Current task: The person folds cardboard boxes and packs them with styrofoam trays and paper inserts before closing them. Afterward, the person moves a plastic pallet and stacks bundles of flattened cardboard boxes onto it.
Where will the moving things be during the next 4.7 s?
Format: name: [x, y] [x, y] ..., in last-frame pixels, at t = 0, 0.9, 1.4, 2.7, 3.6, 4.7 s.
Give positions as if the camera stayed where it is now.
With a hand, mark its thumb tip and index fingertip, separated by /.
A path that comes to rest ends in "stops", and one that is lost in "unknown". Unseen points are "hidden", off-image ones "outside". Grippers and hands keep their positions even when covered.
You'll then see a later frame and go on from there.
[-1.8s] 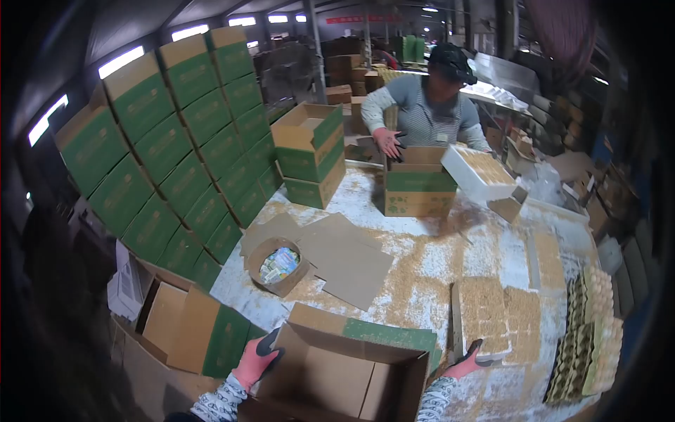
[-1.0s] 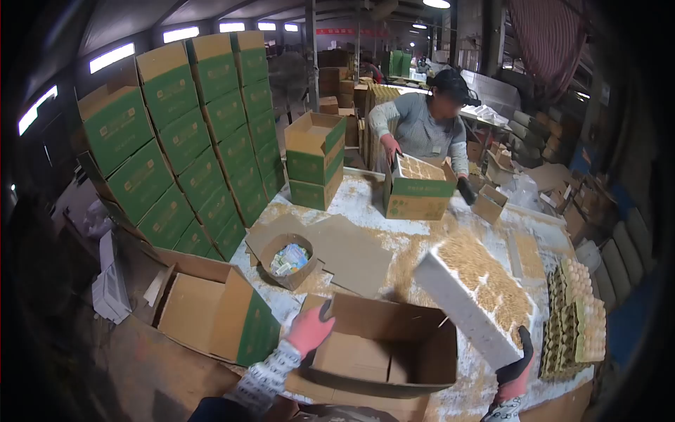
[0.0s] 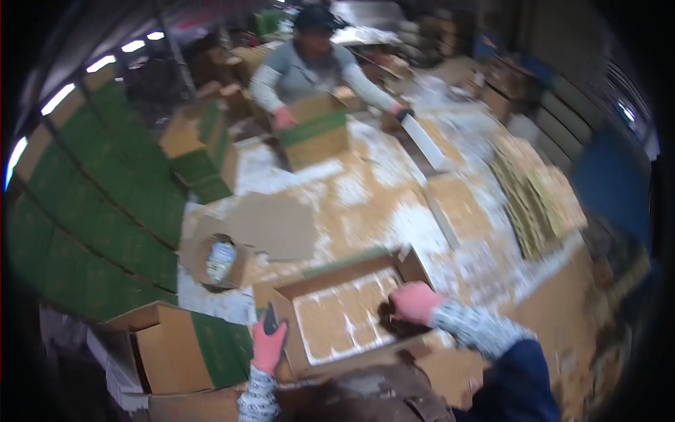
open green and brown cardboard box: [346, 314] [337, 303] [352, 307] [350, 321] [342, 306] [346, 322]
white foam tray filled with husks: [458, 209] [458, 210] [457, 182] [339, 324] [337, 316] hidden
brown cardboard insert sheet: hidden hidden hidden hidden [356, 201] [363, 318]
left hand: [287, 325]/[275, 309] [286, 319]/[276, 307] [288, 316]/[275, 300] [272, 331]/[262, 308] [216, 265]/[213, 265] [300, 341]/[290, 319]
right hand: [397, 319]/[401, 304] [479, 227]/[492, 223] [499, 204]/[502, 193] [387, 304]/[391, 282] [388, 211]/[381, 186] [393, 301]/[396, 298]

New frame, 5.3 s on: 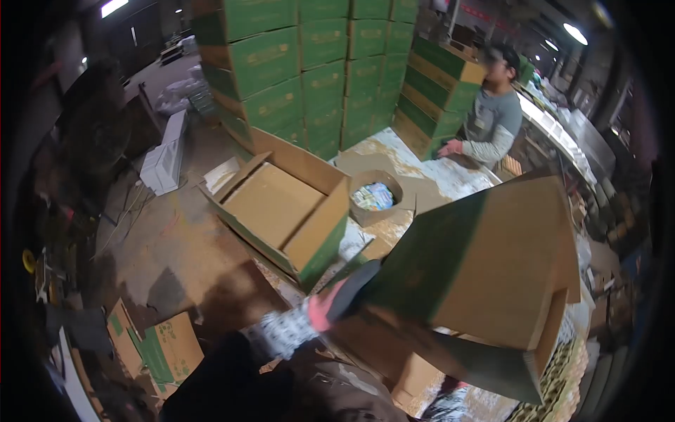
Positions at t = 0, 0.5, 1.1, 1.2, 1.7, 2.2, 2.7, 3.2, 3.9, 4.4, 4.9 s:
open green and brown cardboard box: [475, 285] [300, 174] [287, 163] [278, 165] [202, 132] [199, 121] stops
brown cardboard insert sheet: [385, 259] [331, 156] [300, 132] [291, 143] [187, 124] hidden hidden hidden hidden hidden hidden
stack of packed green cardboard boxes: [283, 209] [283, 209] [276, 260] [262, 263] [230, 225] [232, 187] stops
round cardboard container of leaflets: [374, 197] [374, 197] [374, 197] [374, 197] [374, 197] [374, 197] [374, 197] [351, 211] [152, 362] [165, 366] [165, 366]
bundle of flattened green and brown boxes: [405, 317] [405, 317] [405, 317] [405, 317] [405, 317] [405, 317] [393, 313] [391, 320] [406, 317] [384, 328] [382, 320]
left hand: [382, 302]/[393, 268] [194, 187]/[213, 178] [219, 229]/[225, 222] [218, 237]/[218, 230] [192, 218]/[197, 211] [196, 194]/[205, 189] [346, 294]/[344, 278] [333, 241]/[335, 229] [161, 377]/[164, 373] [209, 345]/[219, 342] [318, 306]/[312, 297]
right hand: [467, 330]/[456, 320] [365, 261]/[376, 248] [331, 259]/[324, 255] [323, 263]/[315, 259] [247, 218]/[243, 216] [308, 235]/[309, 233] [426, 368]/[432, 368] [477, 332]/[489, 335] [438, 303]/[441, 294] [428, 318]/[448, 298] [432, 326]/[448, 306]

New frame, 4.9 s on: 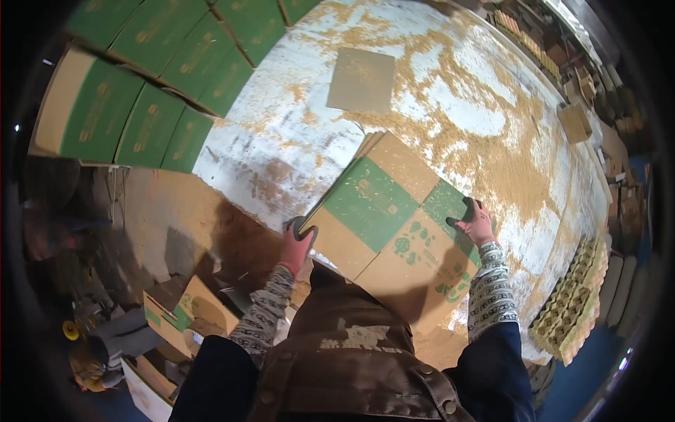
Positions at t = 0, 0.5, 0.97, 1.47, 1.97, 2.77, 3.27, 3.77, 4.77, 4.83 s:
bundle of flattened green and brown boxes: [392, 227] [404, 221] [395, 227] [420, 217] [406, 142] [361, 191] [460, 349] [424, 306] [538, 266] [546, 252]
brown cardboard insert sheet: [362, 81] [363, 80] [315, 79] [218, 198] [193, 347] hidden hidden hidden hidden hidden
left hand: [312, 230]/[302, 219] [354, 100]/[324, 86] [313, 100]/[302, 91] [222, 245]/[211, 240] [211, 347]/[208, 344] [236, 294]/[240, 289] [255, 294]/[258, 294] [277, 311]/[282, 304] [559, 264]/[570, 244] [570, 248]/[580, 229]
right hand: [452, 224]/[468, 197] [451, 217]/[470, 186] [453, 215]/[467, 186] [482, 226]/[480, 203] [510, 200]/[516, 168] [402, 234]/[404, 241] [475, 382]/[480, 376] [435, 340]/[452, 329] [514, 349]/[527, 328] [511, 347]/[520, 333]

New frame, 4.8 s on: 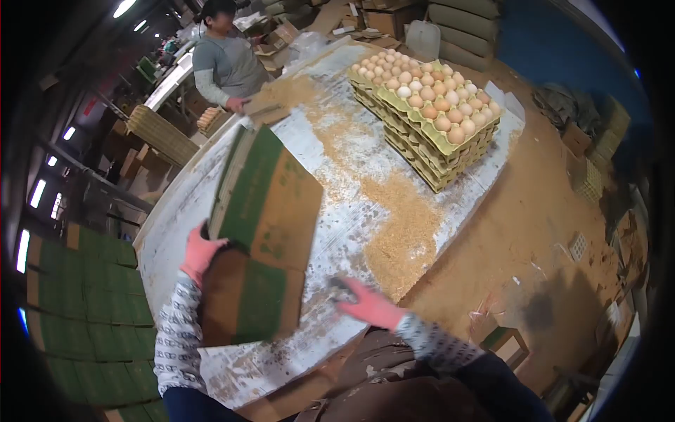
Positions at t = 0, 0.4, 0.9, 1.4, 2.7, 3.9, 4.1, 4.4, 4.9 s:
bundle of flattened green and brown boxes: [262, 237] [312, 140] [393, 262] [428, 261] [309, 269] [166, 360] [201, 420] outside outside
left hand: [226, 234]/[217, 216] [303, 165]/[303, 141] [355, 311]/[368, 284] [416, 325]/[405, 297] outside outside outside outside outside
right hand: [341, 305]/[343, 279] [460, 322]/[465, 314] [466, 328]/[468, 315] [538, 329]/[538, 321] [353, 288]/[352, 265] [182, 355]/[170, 349] [214, 410]/[196, 407] outside outside

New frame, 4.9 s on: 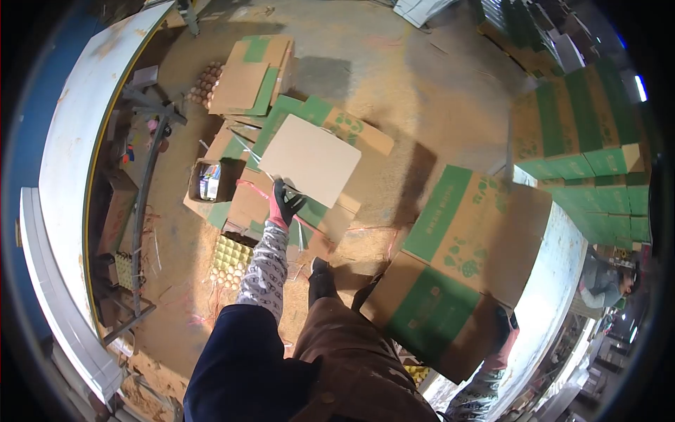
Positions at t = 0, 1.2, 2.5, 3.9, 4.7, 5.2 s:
bundle of flattened green and brown boxes: [459, 269] [414, 234] hidden hidden hidden hidden
brown cardboard insert sheet: [310, 160] [287, 143] [315, 150] hidden hidden hidden
left hand: [282, 184]/[283, 178] [256, 169]/[262, 162] [343, 189]/[320, 163] [487, 12]/[481, 13] outside outside
right hand: [502, 308]/[498, 301] [463, 269]/[461, 260] [477, 163]/[475, 167] [504, 98]/[505, 102] [514, 42]/[512, 43] [507, 2]/[508, 7]

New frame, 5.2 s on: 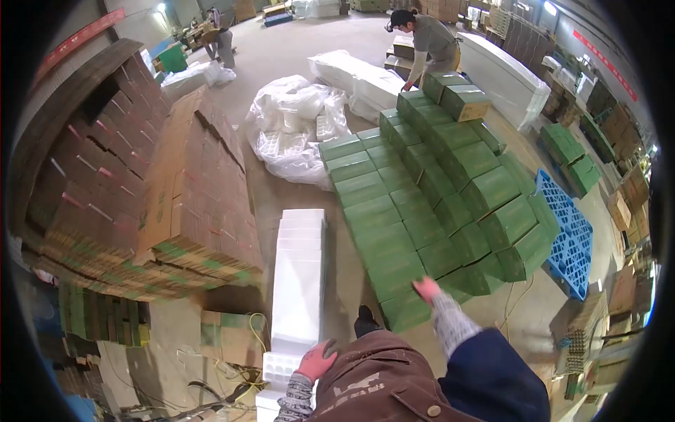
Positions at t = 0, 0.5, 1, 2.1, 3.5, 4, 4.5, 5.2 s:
left hand: [337, 355]/[331, 342] [303, 306]/[298, 299] [279, 302]/[274, 300] [315, 317]/[314, 318] [379, 400]/[385, 399] outside outside outside
right hand: [412, 287]/[420, 286] [358, 256]/[363, 255] [378, 266]/[380, 268] [288, 261]/[286, 259] [287, 313]/[286, 314] outside outside outside

